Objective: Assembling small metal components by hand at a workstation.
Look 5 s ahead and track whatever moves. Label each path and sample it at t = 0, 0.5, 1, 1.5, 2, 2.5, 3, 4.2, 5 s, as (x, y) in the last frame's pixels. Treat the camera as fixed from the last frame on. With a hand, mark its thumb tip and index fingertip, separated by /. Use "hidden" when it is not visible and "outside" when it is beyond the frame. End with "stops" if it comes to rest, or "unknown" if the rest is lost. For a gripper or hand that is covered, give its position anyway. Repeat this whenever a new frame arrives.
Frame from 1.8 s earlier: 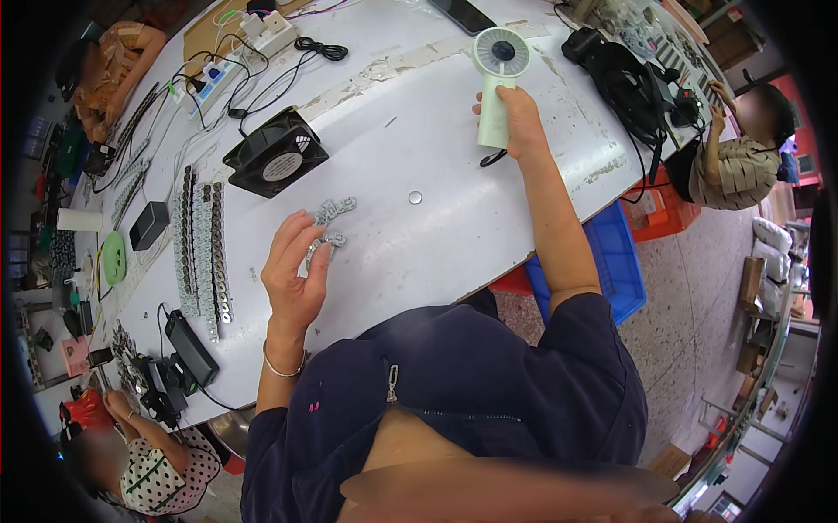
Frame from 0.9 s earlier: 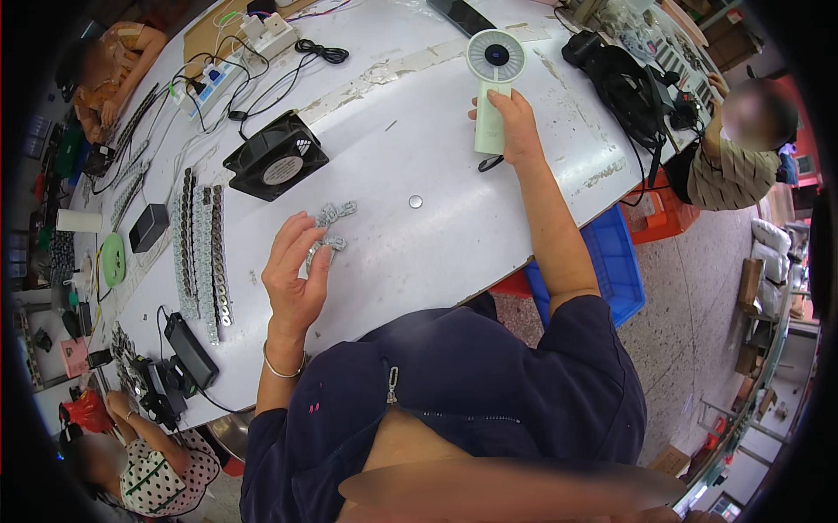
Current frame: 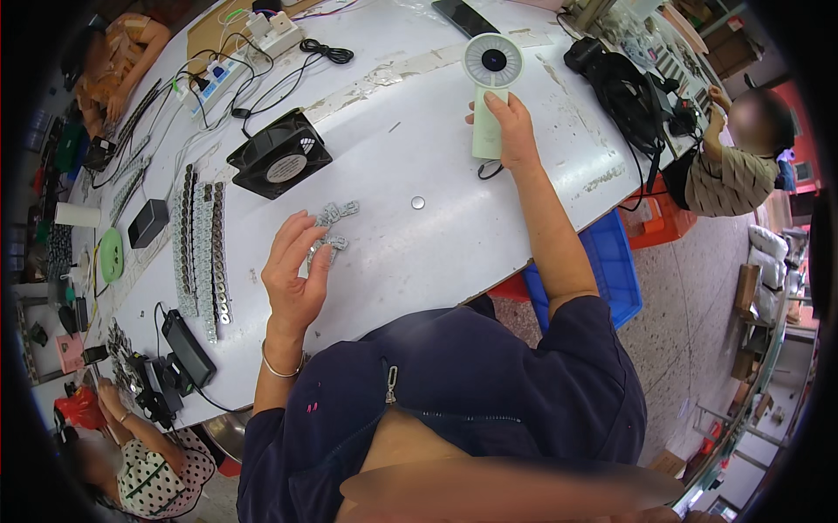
pale green handheld fan: (490, 94) (494, 92) (539, 38) (546, 24) (542, 21) stops
silver coin cell battery: (418, 203) (418, 203) (418, 203) (418, 203) (418, 203) (418, 203) (426, 197) (348, 243) (343, 249)
right hand: (488, 94)/(478, 93) (482, 92)/(483, 90) (522, 31)/(531, 34) (532, 27)/(556, 29) (512, 35)/(529, 25) (488, 84)/(485, 78) (420, 201)/(418, 184) (359, 236)/(356, 232) (352, 242)/(350, 239)

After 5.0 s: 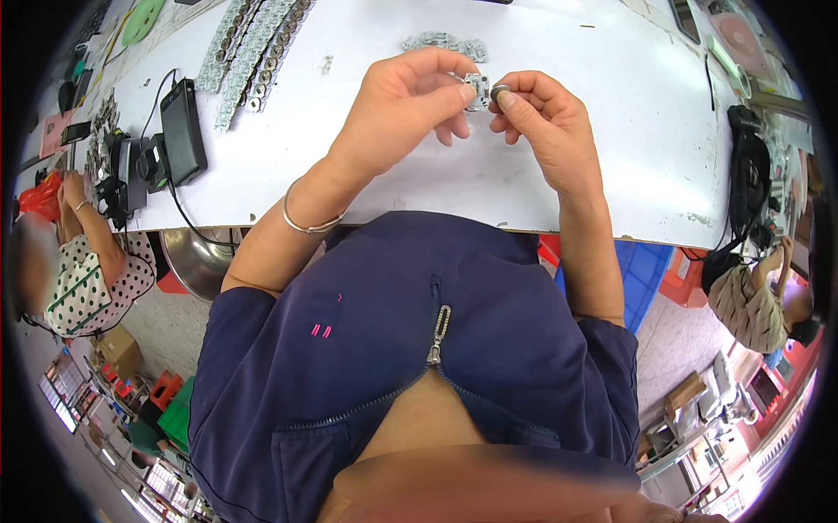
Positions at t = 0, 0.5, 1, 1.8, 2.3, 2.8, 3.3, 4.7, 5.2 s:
silver coin cell battery: (500, 93) (482, 119) (467, 111) (476, 91) (472, 94) (466, 87) hidden hidden hidden
small silver LED circuit board: (477, 92) (465, 106) (459, 93) (460, 83) (457, 88) (460, 85) (451, 38) outside outside
left hand: (467, 90)/(475, 77) (462, 113)/(473, 85) (447, 100)/(457, 82) (451, 100)/(456, 105) (447, 99)/(452, 106) (449, 96)/(448, 108) (436, 50)/(437, 44) (414, 9)/outside (416, 15)/outside
right hand: (502, 93)/(493, 89) (482, 115)/(470, 109) (467, 102)/(454, 93) (483, 89)/(473, 75) (479, 92)/(467, 80) (472, 84)/(461, 78) (468, 32)/(455, 37) outside/(434, 5) outside/(435, 4)

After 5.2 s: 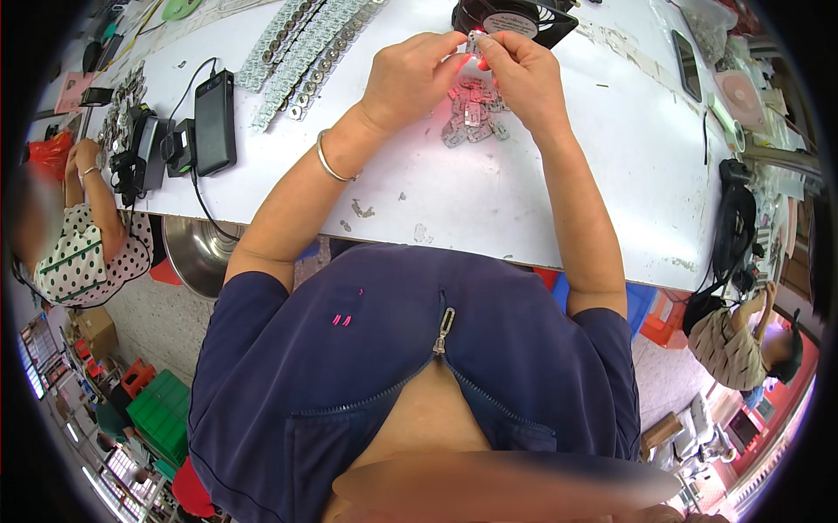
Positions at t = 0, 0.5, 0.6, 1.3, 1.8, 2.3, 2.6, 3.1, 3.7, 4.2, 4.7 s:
silver coin cell battery: hidden (503, 115) (509, 134) (515, 135) (439, 189) (516, 153) (512, 147) (520, 102) (501, 132) (501, 103) (506, 89)
small silver LED circuit board: (474, 44) (496, 117) (503, 141) (464, 165) (466, 153) (492, 148) (492, 148) hidden hidden hidden hidden
long strip of circuit boards: hidden hidden hidden hidden hidden hidden (340, 12) (461, 108) (386, 135) (406, 131) (390, 128)
small silver LED circuit board: hidden hidden hidden hidden hidden hidden hidden hidden (490, 135) (490, 101) (499, 91)
left hand: (461, 59)/(460, 42) (489, 115)/(489, 108) (496, 133)/(494, 126) (421, 114)/(425, 94) (446, 125)/(457, 109) (345, 6)/outside (346, 17)/(333, 11) (464, 113)/(481, 96) (462, 132)/(474, 119) (483, 106)/(465, 122) (479, 105)/(489, 106)
right hand: (482, 41)/(477, 51) (502, 117)/(494, 123) (512, 131)/(501, 134) (516, 139)/(513, 133) (450, 200)/(444, 190) (521, 157)/(520, 148) (516, 151)/(514, 143) (529, 102)/(509, 100) (499, 134)/(487, 140) (499, 102)/(492, 113) (510, 86)/(491, 94)

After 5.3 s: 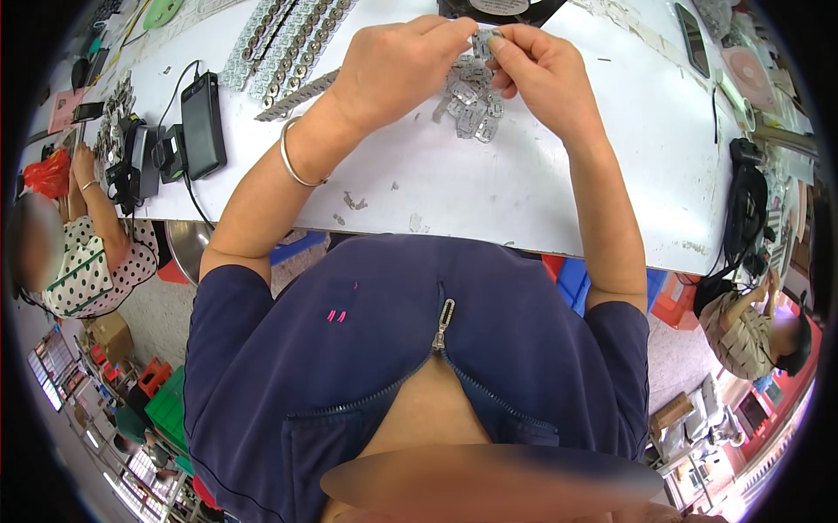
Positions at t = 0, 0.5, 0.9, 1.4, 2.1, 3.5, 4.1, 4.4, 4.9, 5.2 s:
silver coin cell battery: (492, 43) (495, 43) (495, 64) (495, 89) (480, 78) hidden hidden hidden hidden hidden
long strip of circuit boards: (327, 82) (318, 94) (340, 88) (357, 101) (291, 126) (335, 84) (331, 84) (332, 81) (341, 98) (323, 114)
small silver LED circuit board: (482, 44) (484, 44) (482, 41) (490, 90) hidden hidden hidden hidden hidden hidden
small silver LED circuit board: hidden hidden hidden hidden (470, 81) (469, 52) (468, 31) (466, 28) (474, 67) (478, 80)
left hand: (457, 48)/(467, 29) (444, 50)/(450, 31) (467, 56)/(468, 35) (476, 100)/(483, 74) (476, 95)/(489, 59) (445, 54)/(456, 37) (451, 48)/(453, 29) (453, 40)/(450, 25) (462, 78)/(464, 61) (467, 102)/(476, 75)
right hand: (492, 41)/(484, 51) (490, 43)/(485, 44) (491, 41)/(483, 42) (502, 92)/(498, 85) (480, 83)/(475, 87) (477, 49)/(473, 55) (476, 30)/(470, 33) (471, 23)/(466, 32) (485, 73)/(480, 82) (496, 86)/(488, 79)

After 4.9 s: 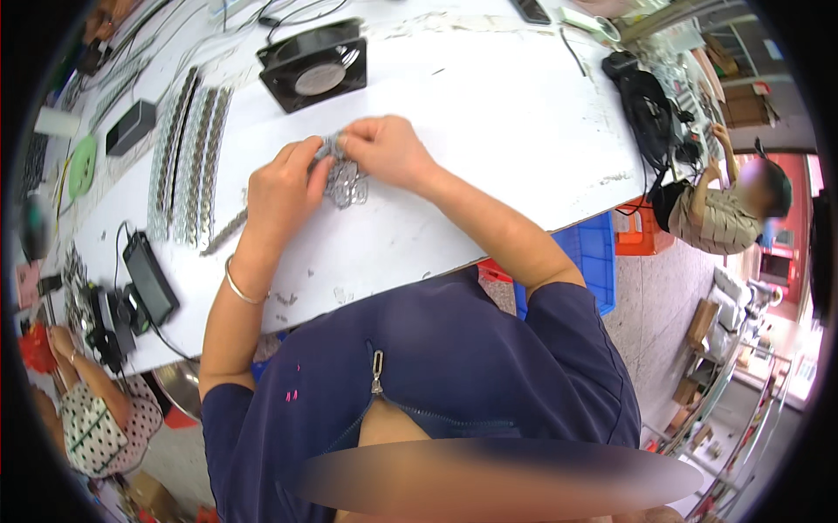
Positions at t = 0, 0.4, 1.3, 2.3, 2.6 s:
long strip of circuit boards: (240, 220) (231, 238) (284, 229) (227, 218) (215, 247)
small silver LED circuit board: hidden hidden (338, 173) (312, 125) (308, 121)
left hand: (323, 159)/(319, 144) (337, 176)/(334, 150) (326, 188)/(320, 211) (296, 138)/(297, 121) (302, 139)/(292, 118)
right hand: (342, 144)/(344, 153) (351, 152)/(344, 148) (337, 158)/(339, 177) (317, 118)/(318, 128) (313, 114)/(312, 121)

